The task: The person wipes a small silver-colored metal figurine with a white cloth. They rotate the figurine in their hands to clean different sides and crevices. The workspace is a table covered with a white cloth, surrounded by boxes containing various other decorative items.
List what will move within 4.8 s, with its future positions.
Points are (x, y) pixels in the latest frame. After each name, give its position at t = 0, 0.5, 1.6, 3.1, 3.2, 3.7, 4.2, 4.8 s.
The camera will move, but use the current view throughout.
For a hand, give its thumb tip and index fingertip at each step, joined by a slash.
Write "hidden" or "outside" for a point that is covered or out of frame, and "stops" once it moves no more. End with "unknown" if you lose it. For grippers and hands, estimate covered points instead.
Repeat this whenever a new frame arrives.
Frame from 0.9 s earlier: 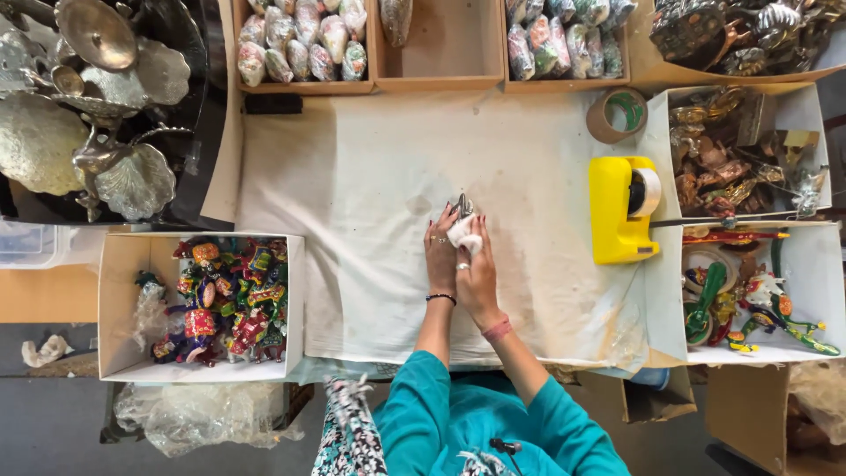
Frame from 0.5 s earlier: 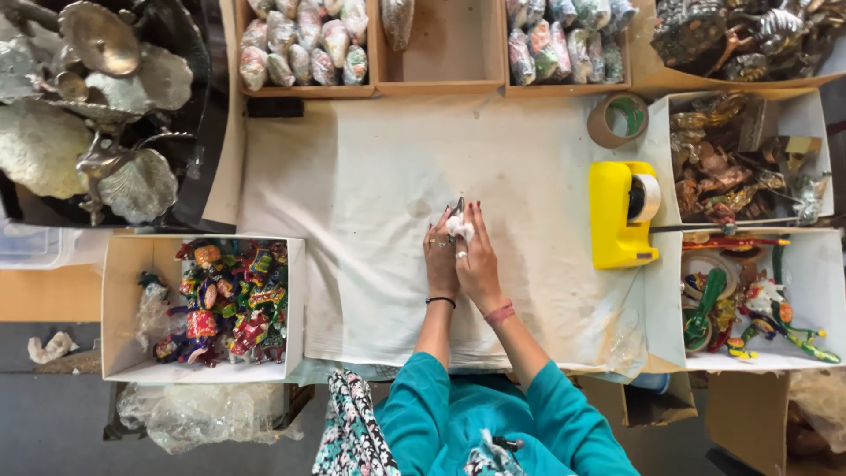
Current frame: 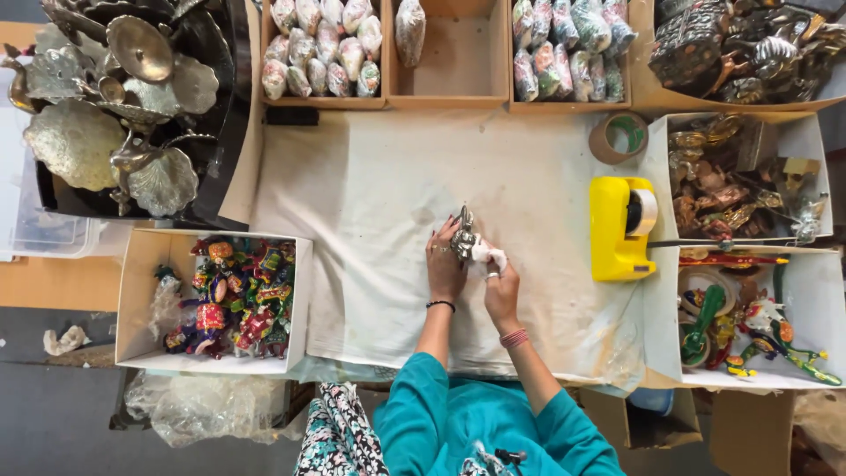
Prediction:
small silver metal figurine: (464, 235) (470, 242) (458, 256) (461, 251) (461, 253) (471, 247) (472, 247) (473, 255)
small white wiping cloth: (488, 255) (511, 286) (481, 249) (475, 247) (483, 233) (467, 267) (486, 275) (510, 256)
left hand: (471, 248)/(457, 224) (491, 255)/(459, 221) (447, 258)/(451, 244) (436, 248)/(450, 239) (439, 248)/(452, 239) (447, 256)/(450, 245) (455, 252)/(453, 242) (454, 254)/(454, 245)
right hand: (489, 257)/(483, 241) (523, 280)/(517, 271) (488, 270)/(476, 243) (485, 268)/(466, 245) (493, 252)/(481, 224) (484, 292)/(465, 270) (489, 287)/(489, 269) (508, 263)/(509, 254)

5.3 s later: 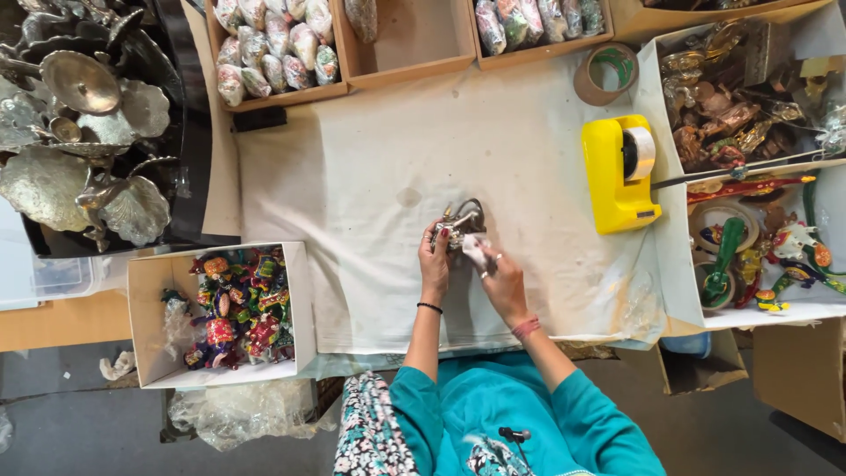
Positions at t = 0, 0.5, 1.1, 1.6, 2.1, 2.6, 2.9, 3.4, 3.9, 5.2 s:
small silver metal figurine: (461, 222) (463, 238) (453, 260) (459, 261) (454, 256) (446, 239) (446, 240) (448, 239) (457, 242) (453, 221)
small white wiping cloth: (476, 249) (493, 228) (470, 240) (486, 245) (483, 253) (465, 250) (468, 245) (462, 246) (486, 268) (564, 276)
left hand: (441, 229)/(440, 218) (451, 250)/(441, 233) (454, 242)/(437, 262) (449, 240)/(427, 246) (444, 243)/(436, 225) (431, 239)/(432, 233) (434, 240)/(434, 233) (436, 239)/(436, 229) (436, 237)/(436, 229) (444, 223)/(430, 206)
right hand: (478, 260)/(482, 246) (493, 233)/(489, 224) (469, 266)/(469, 243) (493, 259)/(489, 242) (487, 258)/(488, 251) (472, 271)/(456, 256) (464, 264)/(463, 242) (464, 259)/(466, 241) (504, 289)/(486, 266) (561, 306)/(584, 283)

